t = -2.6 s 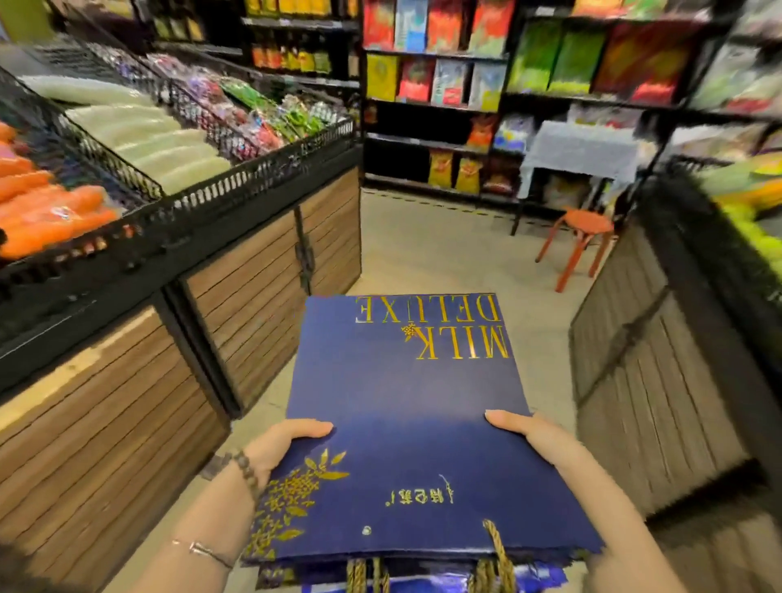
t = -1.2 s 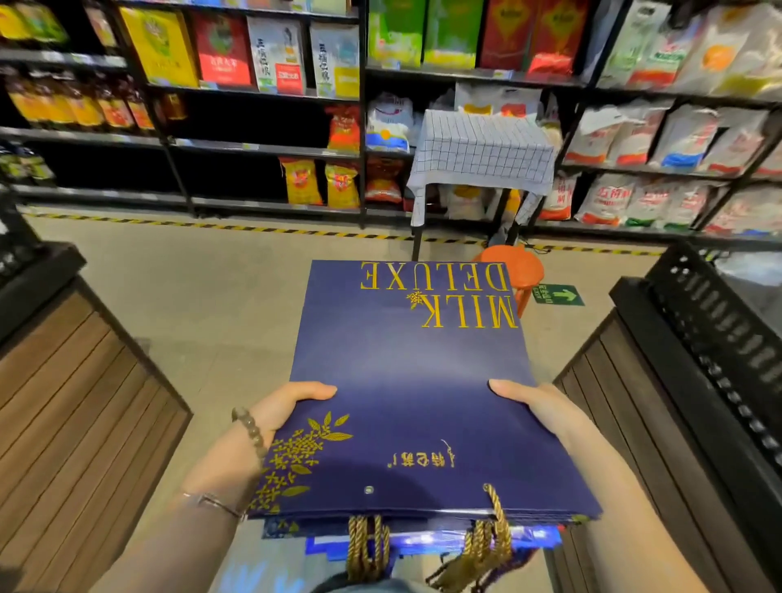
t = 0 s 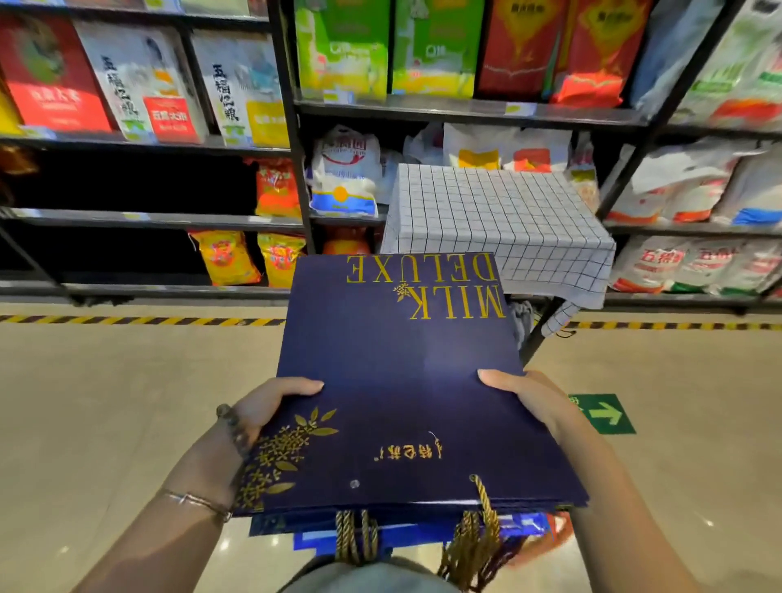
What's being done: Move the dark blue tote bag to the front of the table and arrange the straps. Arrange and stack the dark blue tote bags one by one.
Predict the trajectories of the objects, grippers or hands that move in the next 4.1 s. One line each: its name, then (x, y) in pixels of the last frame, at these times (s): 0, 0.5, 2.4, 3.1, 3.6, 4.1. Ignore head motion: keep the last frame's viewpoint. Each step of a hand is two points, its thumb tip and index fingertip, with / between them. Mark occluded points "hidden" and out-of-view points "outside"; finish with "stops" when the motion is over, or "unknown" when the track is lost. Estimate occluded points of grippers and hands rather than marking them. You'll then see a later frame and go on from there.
dark blue Milk Deluxe tote bag: (403, 369) (393, 228) (446, 169) (465, 163) (482, 157) (477, 159)
stack of flat tote bags with rope handles: (406, 416) (393, 253) (463, 204) (488, 194) (512, 185) (512, 185)
left hand: (332, 401)/(334, 404) (338, 232)/(346, 233) unknown
right hand: (477, 375)/(478, 381) (443, 225)/(445, 236) (482, 166)/(477, 178) unknown

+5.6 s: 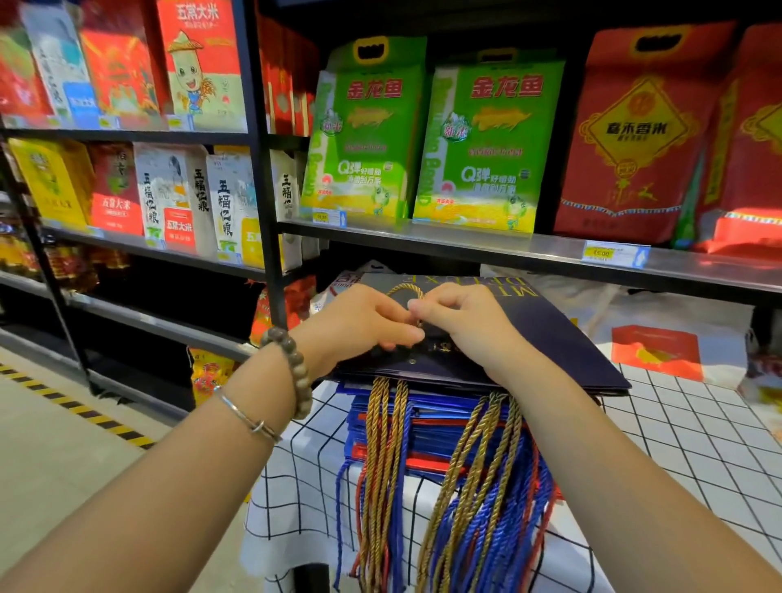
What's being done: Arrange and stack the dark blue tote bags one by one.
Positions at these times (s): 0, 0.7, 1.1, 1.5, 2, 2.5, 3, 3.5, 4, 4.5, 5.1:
dark blue Milk Deluxe tote bag: (501, 324) (473, 311) (472, 311) (468, 306) (468, 304) (463, 304) (475, 310) (458, 296) (398, 144) (468, 265) (427, 317)
left hand: (425, 332)/(424, 338) (417, 341)/(411, 348) (421, 336)/(411, 350) (417, 339)/(406, 359) (423, 331)/(405, 352) (421, 323)/(413, 344) (415, 311)/(409, 333) (404, 261)/(393, 306) (444, 239)/(413, 193) (435, 274)/(444, 269) (418, 334)/(435, 345)
right hand: (404, 302)/(402, 317) (423, 367)/(420, 350) (425, 360)/(424, 349) (429, 338)/(426, 341) (401, 343)/(417, 354) (433, 343)/(424, 363) (410, 356)/(446, 375) (432, 303)/(426, 293) (474, 157)/(476, 194) (495, 269)/(503, 252) (443, 345)/(417, 316)

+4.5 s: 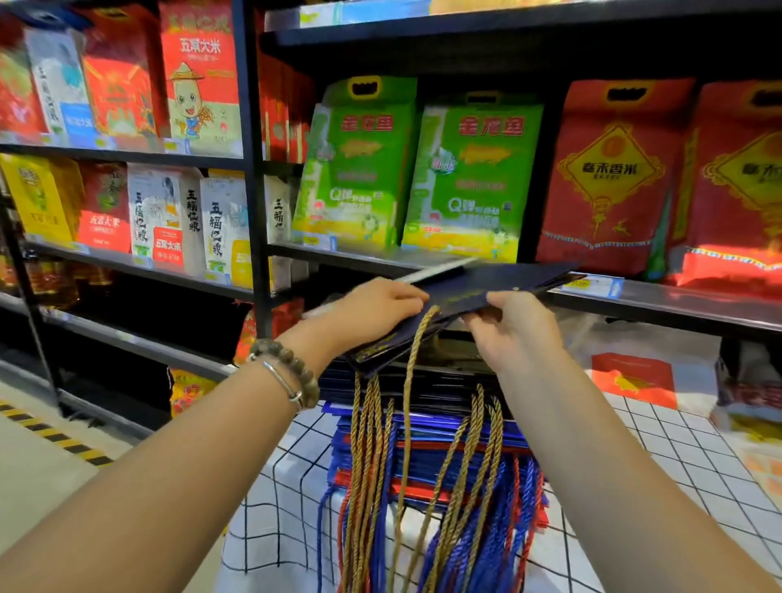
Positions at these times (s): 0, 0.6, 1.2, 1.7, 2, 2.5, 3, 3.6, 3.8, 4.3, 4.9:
dark blue Milk Deluxe tote bag: (452, 293) (412, 343) (394, 358) (401, 334) (424, 345) (431, 338) (430, 342) (425, 340) (427, 339) (398, 331) (384, 334)
left hand: (421, 302)/(430, 296) (404, 360)/(420, 371) (356, 372)/(389, 365) (476, 352)/(441, 368) (453, 287)/(454, 308) (472, 364)/(458, 368) (457, 372)/(456, 372) (454, 352)/(440, 365) (448, 346)/(438, 354) (473, 342)/(450, 351) (459, 342)/(450, 337)
right hand: (478, 298)/(485, 282) (427, 372)/(402, 343) (445, 295)/(433, 299) (451, 270)/(442, 269) (452, 304)/(457, 323) (464, 338)/(478, 356) (466, 351)/(467, 358) (457, 351)/(444, 357) (469, 354)/(447, 348) (468, 345)/(440, 326) (468, 344)/(443, 330)

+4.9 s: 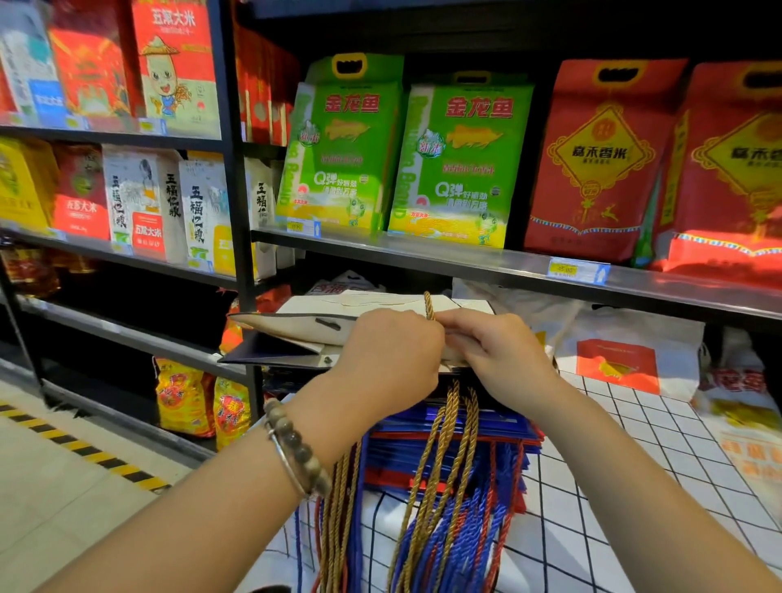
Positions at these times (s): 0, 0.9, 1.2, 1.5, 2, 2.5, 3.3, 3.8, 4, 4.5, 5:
dark blue Milk Deluxe tote bag: (360, 320) (379, 329) (398, 333) (400, 329) (390, 329) (398, 318) (619, 332) (687, 460) (665, 494) (649, 486) (630, 468)
left hand: (437, 329)/(428, 324) (469, 330)/(443, 338) (427, 304)/(412, 325) (361, 301)/(343, 323) (309, 313)/(281, 323) (321, 300)/(291, 320) (549, 294)/(483, 279) (620, 414)/(564, 375) (585, 448)/(560, 426) (637, 491)/(587, 437) (612, 460)/(587, 429)
right hand: (446, 331)/(422, 316) (457, 346)/(453, 336) (459, 346)/(454, 341) (483, 312)/(490, 328) (467, 321)/(503, 329) (481, 307)/(514, 335) (713, 358)/(775, 387) outside (744, 525)/outside (694, 491)/(734, 467) (621, 458)/(619, 436)

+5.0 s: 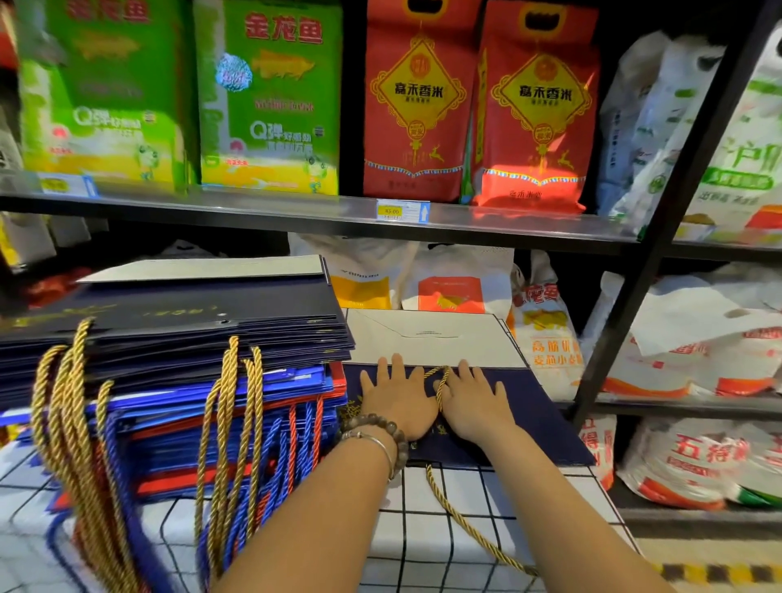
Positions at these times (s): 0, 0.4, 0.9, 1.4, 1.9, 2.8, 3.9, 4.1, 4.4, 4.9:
dark blue Milk Deluxe tote bag: (450, 389) (450, 391) (450, 396) (450, 396) (427, 396) (454, 388) (434, 383) stops
stack of flat tote bags with rope handles: (195, 367) (195, 367) (177, 368) (157, 364) (122, 361) (132, 365) (156, 359) (154, 360) stops
left hand: (434, 386)/(417, 362) (423, 396)/(423, 378) (272, 317)/(257, 295) (248, 327)/(245, 301) (208, 327)/(226, 297) (216, 331)/(238, 295) (209, 432)/(243, 318) (221, 434)/(256, 320) (230, 428)/(252, 320) (230, 394)/(242, 293)
right hand: (443, 381)/(444, 361) (460, 368)/(452, 340) (331, 316)/(294, 335) (305, 318)/(267, 348) (305, 348)/(297, 358) (403, 464)/(389, 414) (324, 354)/(307, 371) (329, 357)/(311, 375) (310, 360)/(284, 369) (322, 327)/(310, 330)

